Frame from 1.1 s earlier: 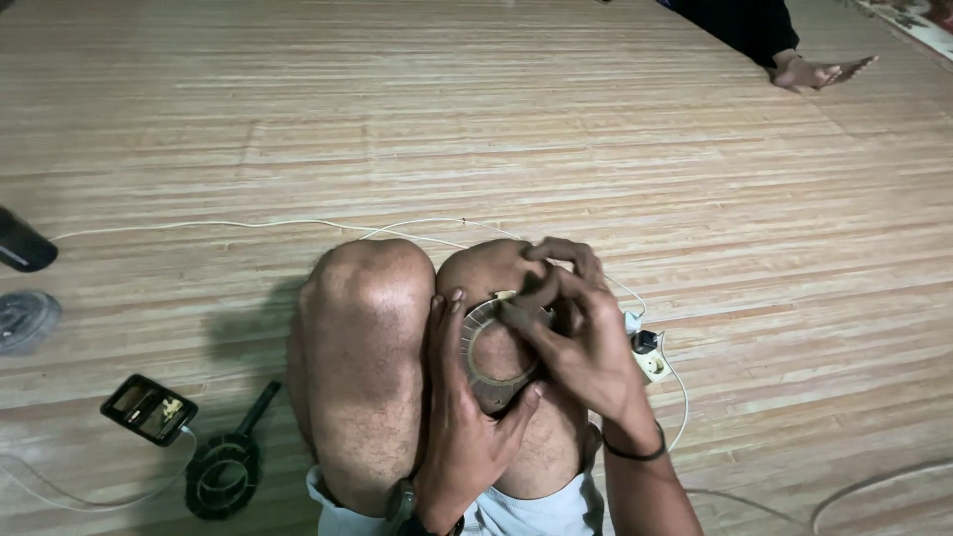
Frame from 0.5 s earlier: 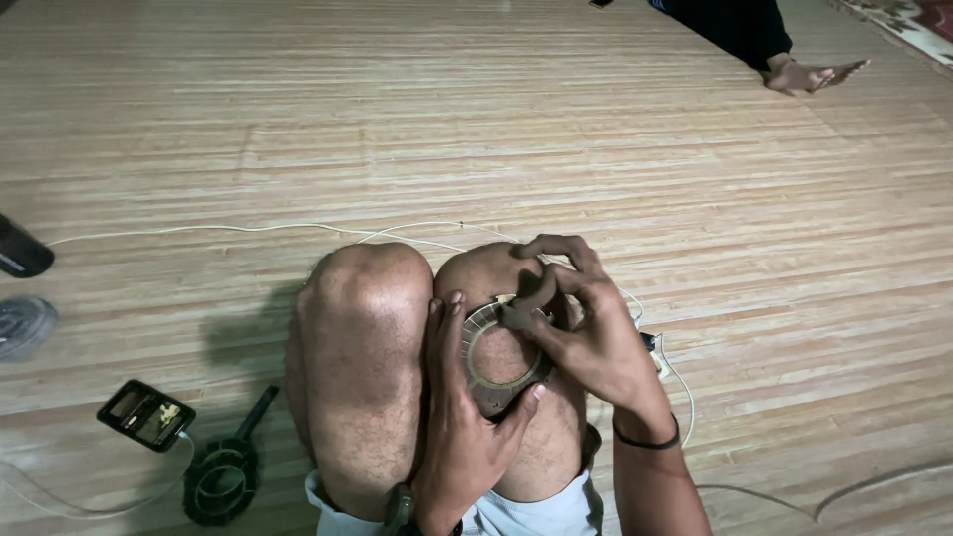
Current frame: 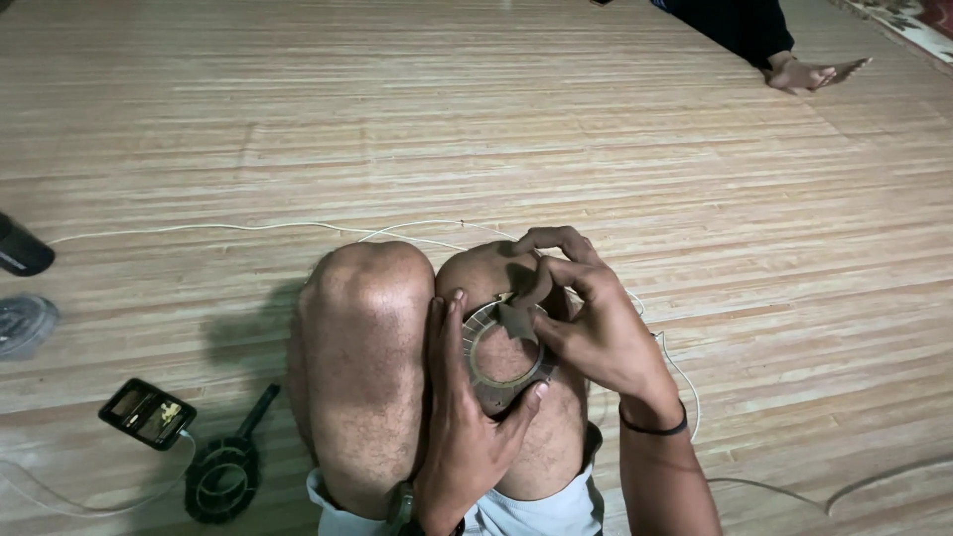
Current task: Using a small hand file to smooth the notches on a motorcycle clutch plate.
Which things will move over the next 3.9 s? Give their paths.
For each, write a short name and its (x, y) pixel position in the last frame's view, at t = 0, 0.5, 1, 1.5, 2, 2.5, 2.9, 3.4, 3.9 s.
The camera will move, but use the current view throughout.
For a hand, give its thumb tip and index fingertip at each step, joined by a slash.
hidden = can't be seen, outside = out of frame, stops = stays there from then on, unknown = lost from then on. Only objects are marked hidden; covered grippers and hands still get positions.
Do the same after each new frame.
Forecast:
brown sandpaper strip: (527, 301) (530, 304) (575, 348) (558, 314) (545, 300) (575, 356) (577, 332) (570, 325) (573, 323)
right hand: (517, 326)/(533, 323) (500, 333)/(528, 332) (537, 361)/(566, 370) (523, 327)/(549, 335) (507, 317)/(541, 324) (542, 366)/(569, 378) (546, 344)/(566, 355) (539, 338)/(562, 352) (544, 333)/(568, 350)

